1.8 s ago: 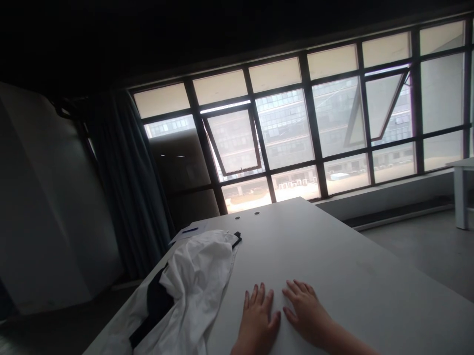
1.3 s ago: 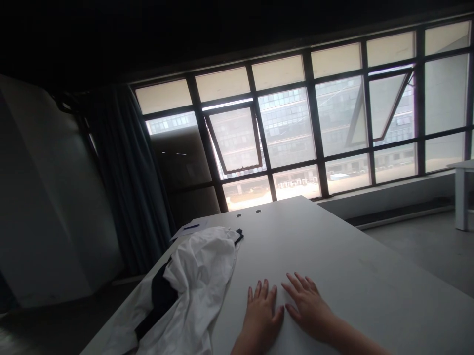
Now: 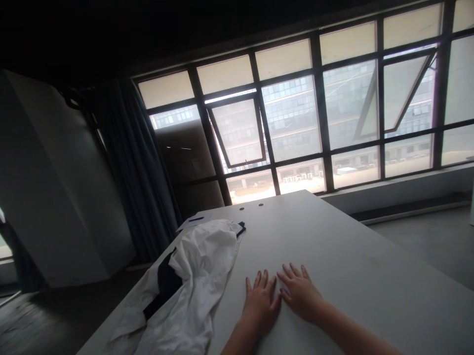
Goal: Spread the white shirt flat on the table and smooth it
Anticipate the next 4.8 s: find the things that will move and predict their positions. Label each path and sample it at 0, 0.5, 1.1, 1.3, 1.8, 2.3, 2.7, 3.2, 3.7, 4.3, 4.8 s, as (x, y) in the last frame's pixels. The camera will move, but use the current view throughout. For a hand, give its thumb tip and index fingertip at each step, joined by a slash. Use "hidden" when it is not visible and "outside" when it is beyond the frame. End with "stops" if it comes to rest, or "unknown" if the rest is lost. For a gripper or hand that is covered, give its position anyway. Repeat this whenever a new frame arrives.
white shirt: (201, 279) (201, 279) (201, 279) (201, 279) (201, 279) (201, 279) (201, 279) (201, 279) (198, 277) (245, 279) (261, 262)

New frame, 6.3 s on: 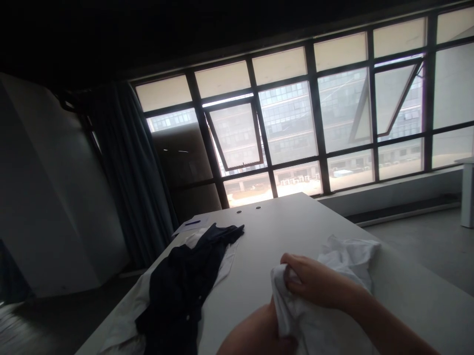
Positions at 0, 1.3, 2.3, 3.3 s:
white shirt: (326, 301) (304, 287) (287, 306) (286, 300)
left hand: (292, 348)/(299, 302) (223, 294)/(240, 273) (217, 251)/(213, 240) (225, 265)/(228, 249)
right hand: (292, 283)/(285, 274) (312, 243)/(313, 246) (314, 299)/(303, 272) unknown

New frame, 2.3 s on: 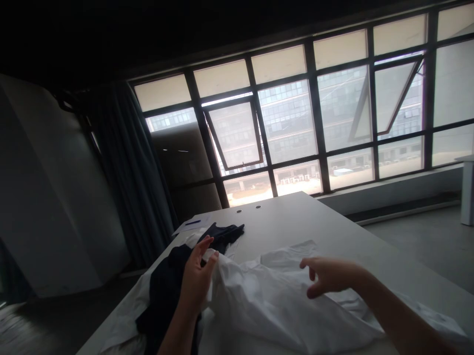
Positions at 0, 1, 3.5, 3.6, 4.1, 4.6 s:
white shirt: (285, 306) (286, 299) (287, 300) (288, 295) (293, 278) (292, 263)
left hand: (215, 251)/(211, 240) (223, 265)/(227, 249) outside/(272, 312) outside/(272, 306) (266, 306)/(260, 281) (264, 302)/(269, 288)

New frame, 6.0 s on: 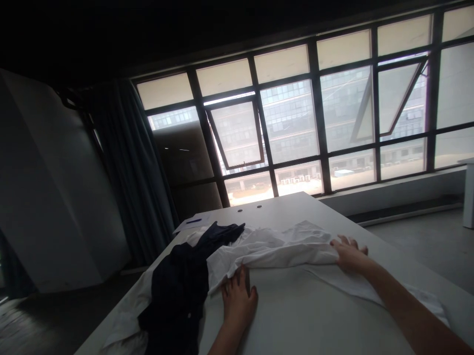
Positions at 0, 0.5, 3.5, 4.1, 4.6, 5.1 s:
white shirt: (296, 251) (298, 254) (305, 290) (298, 288) (295, 296) (311, 312)
left hand: (248, 290)/(242, 266) (264, 291)/(268, 285) (288, 320)/(282, 290) outside/(294, 300) outside/(300, 334) (289, 318)/(291, 305)
right hand: (340, 260)/(330, 247) (332, 285)/(325, 278) (354, 228)/(357, 223) (303, 268)/(303, 254) (315, 283)/(317, 270) (294, 292)/(291, 272)

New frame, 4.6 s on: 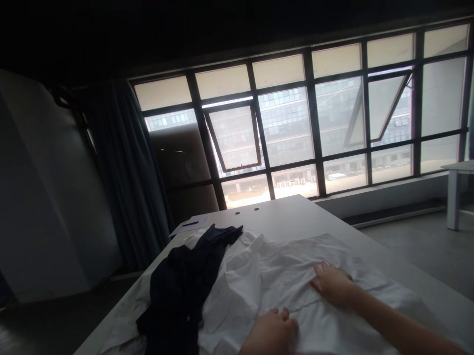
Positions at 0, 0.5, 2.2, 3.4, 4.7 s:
white shirt: (295, 294) (310, 307) (307, 292) stops
left hand: outside/(300, 329) (290, 313)/(292, 301) (235, 285)/(226, 270) (274, 297)/(265, 276) (266, 282)/(264, 280)
right hand: (313, 280)/(314, 269) (293, 289)/(290, 271) (290, 258)/(292, 247) (280, 274)/(283, 259) (339, 251)/(339, 244)

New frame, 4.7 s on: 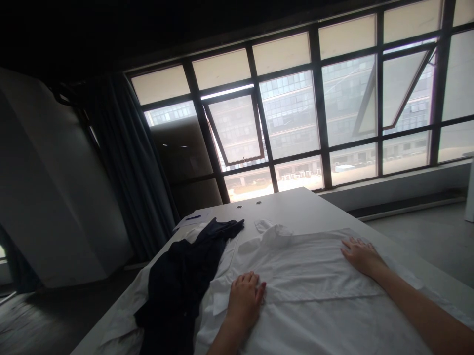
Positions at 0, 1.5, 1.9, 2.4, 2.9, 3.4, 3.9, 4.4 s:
white shirt: (308, 293) (306, 304) (310, 301) (309, 300) stops
left hand: (262, 281)/(261, 278) (265, 311)/(252, 290) (266, 296)/(262, 277) (264, 293)/(256, 273) stops
right hand: (343, 249)/(344, 241) (348, 266)/(347, 254) (349, 259)/(347, 248) (332, 258)/(325, 250) (262, 281)/(258, 268) (324, 248)/(327, 238) (345, 246)/(342, 235) (270, 297)/(265, 277)

